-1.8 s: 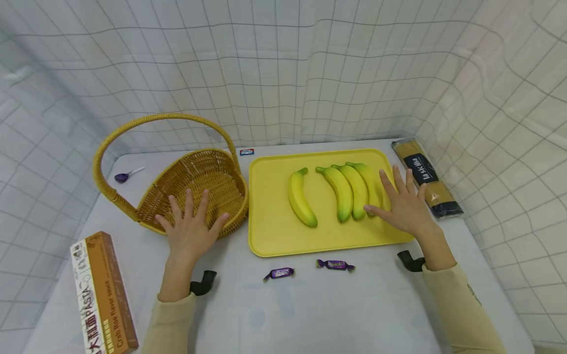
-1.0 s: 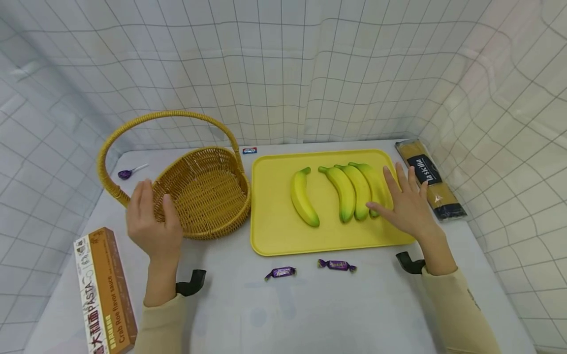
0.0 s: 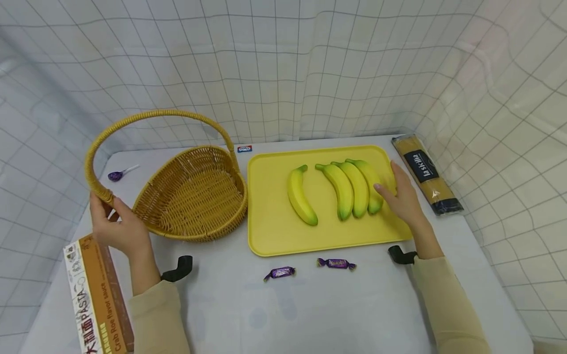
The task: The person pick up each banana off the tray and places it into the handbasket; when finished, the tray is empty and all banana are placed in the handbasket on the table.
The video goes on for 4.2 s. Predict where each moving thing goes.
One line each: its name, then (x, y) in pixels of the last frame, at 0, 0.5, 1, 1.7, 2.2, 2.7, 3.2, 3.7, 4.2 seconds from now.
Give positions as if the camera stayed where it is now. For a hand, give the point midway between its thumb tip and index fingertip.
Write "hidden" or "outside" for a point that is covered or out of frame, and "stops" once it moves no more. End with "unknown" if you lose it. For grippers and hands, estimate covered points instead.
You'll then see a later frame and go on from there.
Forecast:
yellow banana: (371, 180) (371, 180) (371, 179) (377, 172) (339, 166) (258, 168) (204, 169) (194, 174) (198, 177)
right hand: (375, 173) (370, 174) (367, 177) (374, 171) (333, 163) (253, 166) (199, 168) (192, 173) (197, 175)

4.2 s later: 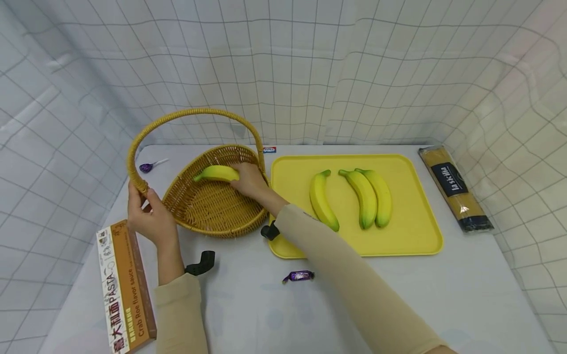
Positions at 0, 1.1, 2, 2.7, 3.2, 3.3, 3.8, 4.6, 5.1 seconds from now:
yellow banana: (223, 174) (226, 177) (234, 178) stops
right hand: (223, 173) (223, 175) (223, 181) (324, 184) (381, 174) (384, 175) (384, 178) (378, 185) (375, 187)

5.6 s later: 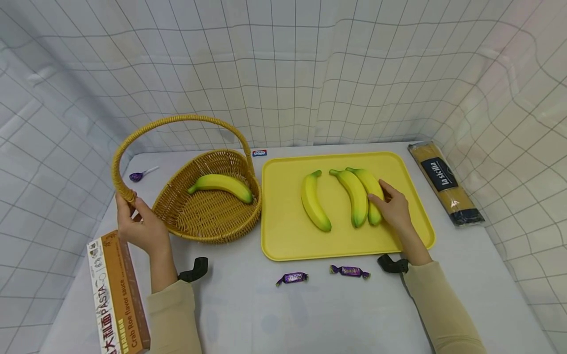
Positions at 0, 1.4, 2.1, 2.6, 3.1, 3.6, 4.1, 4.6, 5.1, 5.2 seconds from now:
yellow banana: (373, 190) (363, 176) (289, 174) (227, 179) (215, 185) (214, 191) (216, 192) stops
right hand: (366, 186) (357, 176) (283, 172) (224, 177) (208, 183) (207, 188) (207, 190) (211, 189) (208, 187) (206, 187)

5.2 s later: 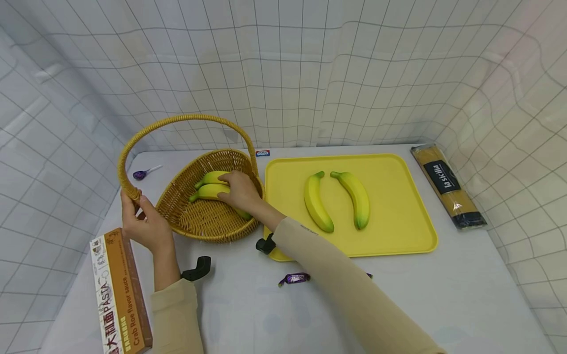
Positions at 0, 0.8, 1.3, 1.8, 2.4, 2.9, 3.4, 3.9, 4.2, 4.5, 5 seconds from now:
yellow banana: (359, 195) (359, 195) (359, 195) (359, 195) (359, 195) (359, 195) (358, 194) (358, 193) (360, 192) (364, 188) (351, 180)
right hand: (210, 186) (240, 193) (312, 184) (352, 181) (352, 186) (350, 190) (350, 192) (351, 192) (354, 191) (357, 187) (344, 179)

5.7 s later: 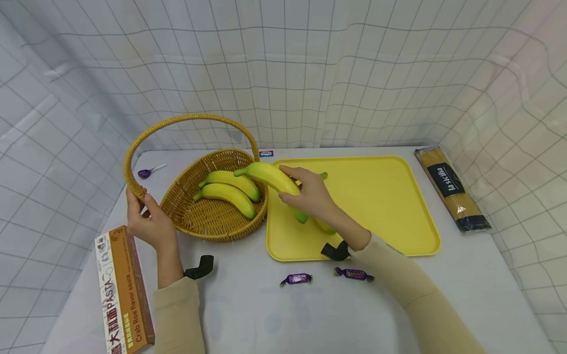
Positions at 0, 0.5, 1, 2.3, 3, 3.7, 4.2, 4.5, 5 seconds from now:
yellow banana: (277, 180) (226, 182) (213, 193) (216, 203) stops
right hand: (271, 180) (221, 183) (207, 193) (209, 202) (207, 198) (260, 192) (311, 190) (315, 195) (312, 202)

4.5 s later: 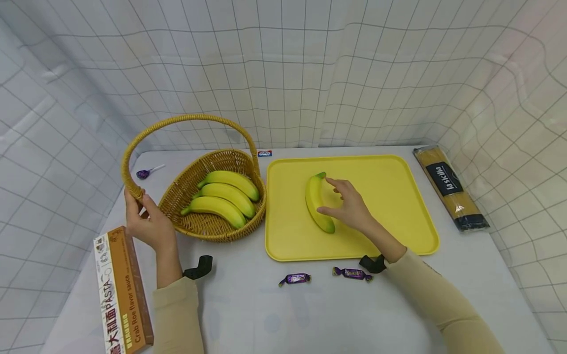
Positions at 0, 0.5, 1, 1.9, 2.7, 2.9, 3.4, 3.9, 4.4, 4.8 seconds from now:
yellow banana: (314, 204) (314, 204) (313, 204) (312, 201) (299, 184) (287, 185) (252, 188) (239, 192) (213, 195) (195, 207)
right hand: (313, 195) (310, 202) (309, 205) (311, 204) (303, 194) (294, 195) (259, 199) (249, 205) (221, 206) (203, 213)

